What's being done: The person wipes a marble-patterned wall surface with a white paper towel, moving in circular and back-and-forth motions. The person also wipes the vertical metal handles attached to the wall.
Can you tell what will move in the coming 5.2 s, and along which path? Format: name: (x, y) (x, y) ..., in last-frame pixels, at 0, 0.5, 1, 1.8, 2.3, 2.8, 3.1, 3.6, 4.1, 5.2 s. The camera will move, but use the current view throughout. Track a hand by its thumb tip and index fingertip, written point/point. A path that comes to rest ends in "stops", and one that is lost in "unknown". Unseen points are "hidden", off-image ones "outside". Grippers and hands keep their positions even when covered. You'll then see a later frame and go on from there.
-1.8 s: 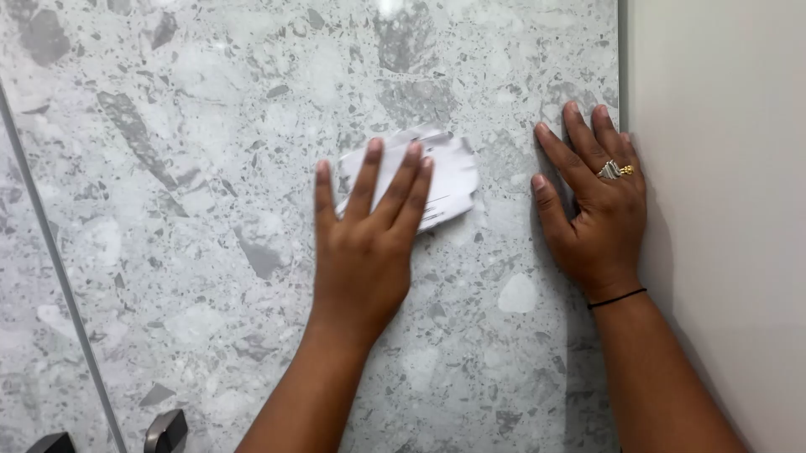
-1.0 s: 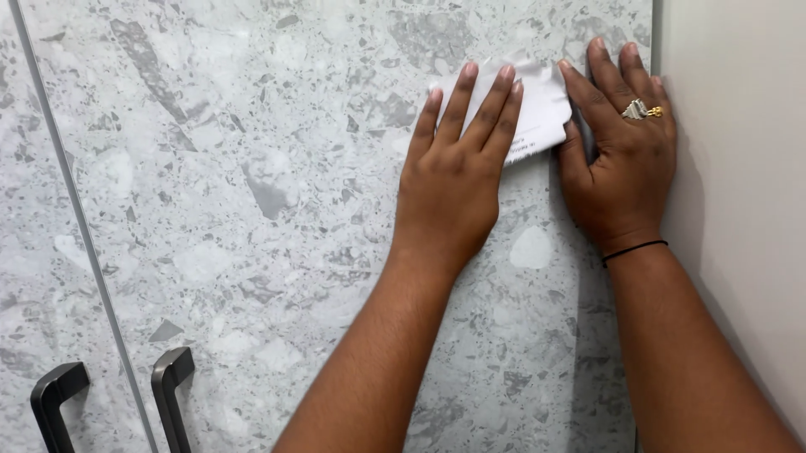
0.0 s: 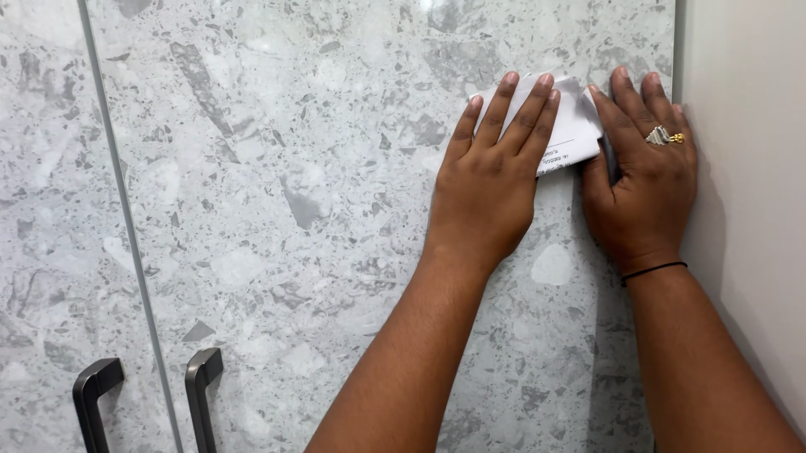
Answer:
folded white paper: (539, 126) (547, 116) (547, 120) (547, 130) (542, 128) (523, 114) (503, 113) (500, 115) stops
left hand: (516, 154)/(550, 92) (540, 144)/(561, 80) (548, 157)/(559, 83) (554, 170)/(557, 97) (549, 169)/(553, 103) (512, 153)/(533, 89) (491, 155)/(495, 85) (485, 155)/(503, 91) (486, 154)/(494, 94) (487, 158)/(490, 99)
right hand: (593, 136)/(589, 93) (591, 133)/(597, 83) (585, 135)/(586, 90) (589, 141)/(598, 84) (591, 152)/(594, 92) (583, 145)/(595, 93) (580, 148)/(588, 100) (588, 142)/(588, 96) stops

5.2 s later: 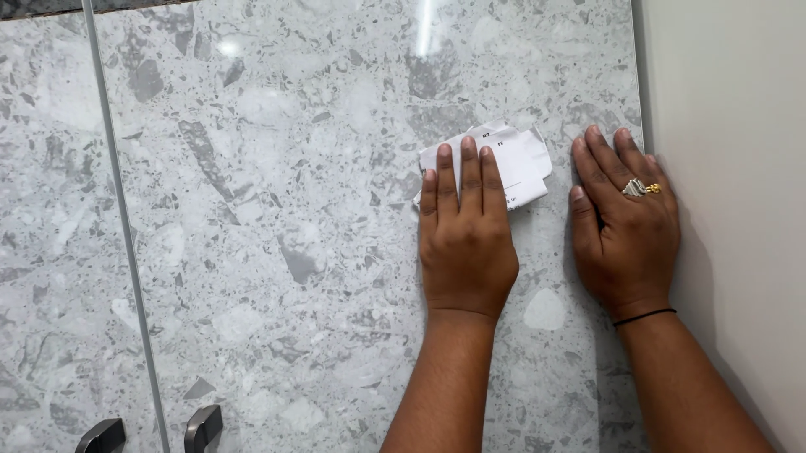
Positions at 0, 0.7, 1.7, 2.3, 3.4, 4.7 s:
folded white paper: (487, 167) (499, 169) (495, 170) (504, 174) (488, 177) (309, 166)
left hand: (480, 203)/(479, 148) (481, 201)/(489, 146) (476, 207)/(492, 147) (488, 204)/(505, 152) (488, 198)/(501, 159) (282, 196)/(319, 150)

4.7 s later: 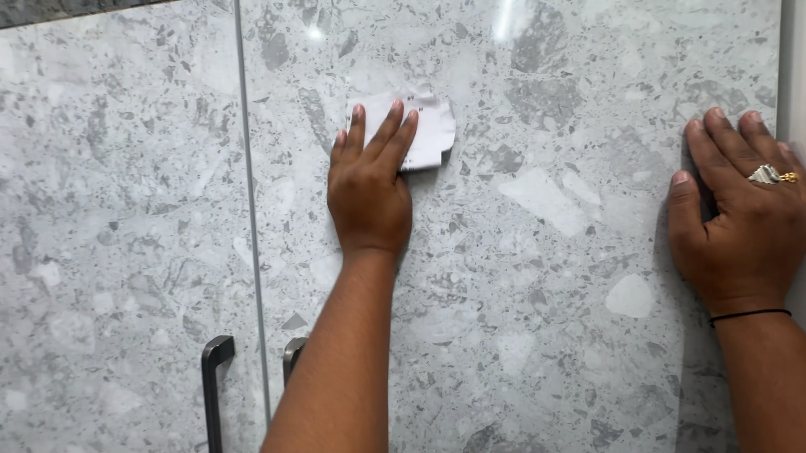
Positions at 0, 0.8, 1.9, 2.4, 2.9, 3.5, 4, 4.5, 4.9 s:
folded white paper: (403, 131) (373, 209) (329, 226) (309, 227) (316, 231) (338, 241) (346, 250) (362, 258) (342, 250)
left hand: (376, 157)/(414, 115) (366, 226)/(383, 189) (308, 262)/(331, 203) (295, 265)/(294, 206) (302, 257)/(311, 206) (333, 260)/(347, 216) (328, 269)/(355, 223) (347, 276)/(376, 236) (332, 267)/(355, 225)

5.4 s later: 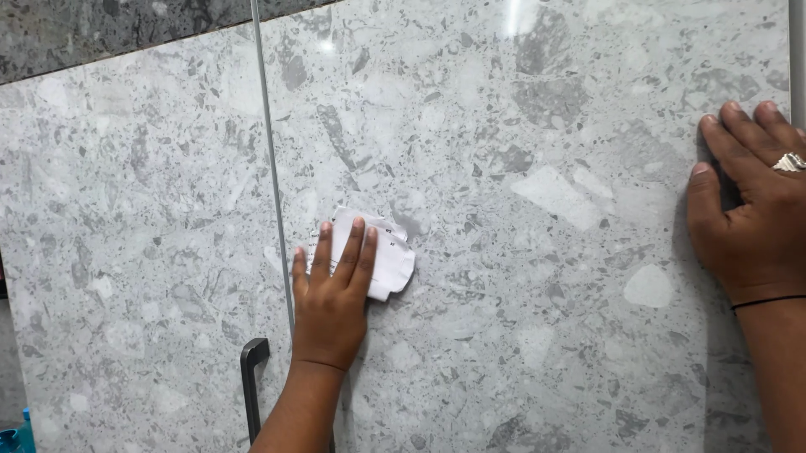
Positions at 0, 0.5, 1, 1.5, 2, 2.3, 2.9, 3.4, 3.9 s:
folded white paper: (366, 254) (375, 259) (369, 257) (369, 255) (370, 258) (383, 265) (381, 268) (371, 261) (364, 259)
left hand: (351, 274)/(373, 229) (349, 271)/(376, 231) (355, 275)/(358, 231) (356, 273)/(357, 229) (354, 277)/(360, 234) (366, 286)/(381, 240) (365, 286)/(383, 241) (359, 280)/(369, 238) (352, 284)/(363, 236)

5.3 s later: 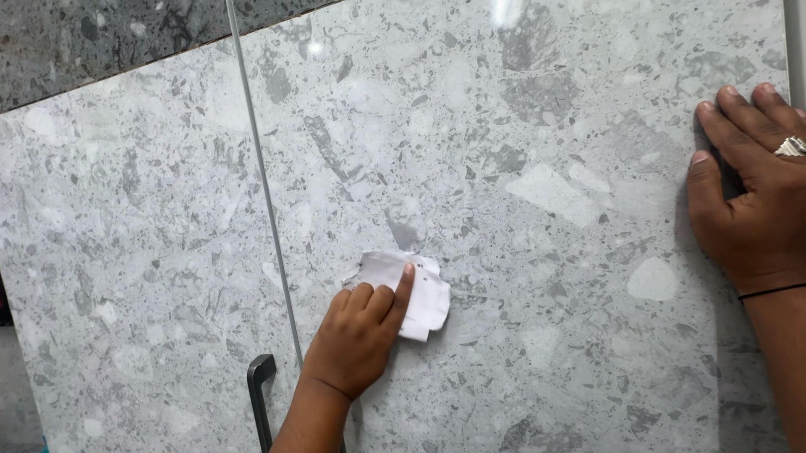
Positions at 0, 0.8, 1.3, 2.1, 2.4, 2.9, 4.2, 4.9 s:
folded white paper: (402, 293) (389, 287) (398, 293) (391, 286) (362, 271) (366, 271) (362, 269) (385, 277)
left hand: (385, 313)/(403, 265) (373, 307)/(389, 258) (383, 309)/(400, 266) (375, 304)/(388, 259) (356, 292)/(362, 245) (353, 293)/(360, 244) (354, 290)/(360, 243) (372, 295)/(381, 252)
right hand: (722, 169)/(715, 134) (700, 153)/(701, 120) unknown

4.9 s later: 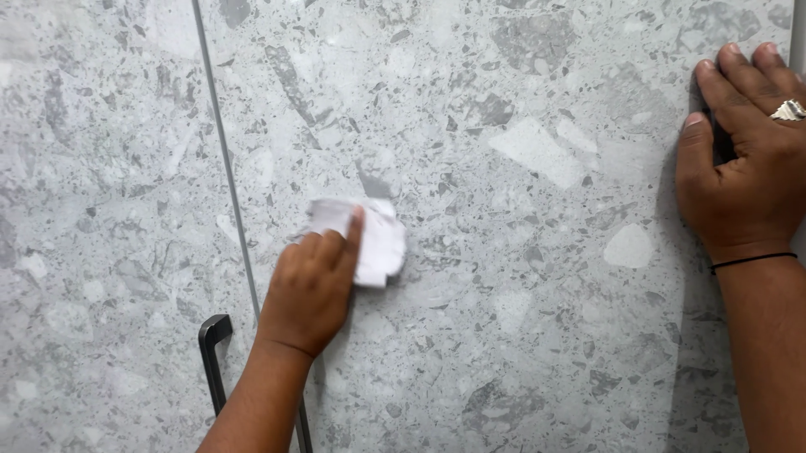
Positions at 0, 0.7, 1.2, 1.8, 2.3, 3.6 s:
folded white paper: (356, 240) (353, 243) (357, 244) (333, 231) (346, 239) (355, 244)
left hand: (341, 259)/(353, 213) (335, 262)/(353, 212) (341, 260)/(354, 210) (328, 251)/(330, 204) (328, 257)/(342, 208) (344, 262)/(351, 213)
right hand: (720, 142)/(712, 103) (709, 133)/(704, 88) (705, 125)/(702, 78) (707, 128)/(703, 79) (705, 125)/(700, 79) (698, 118)/(700, 76)

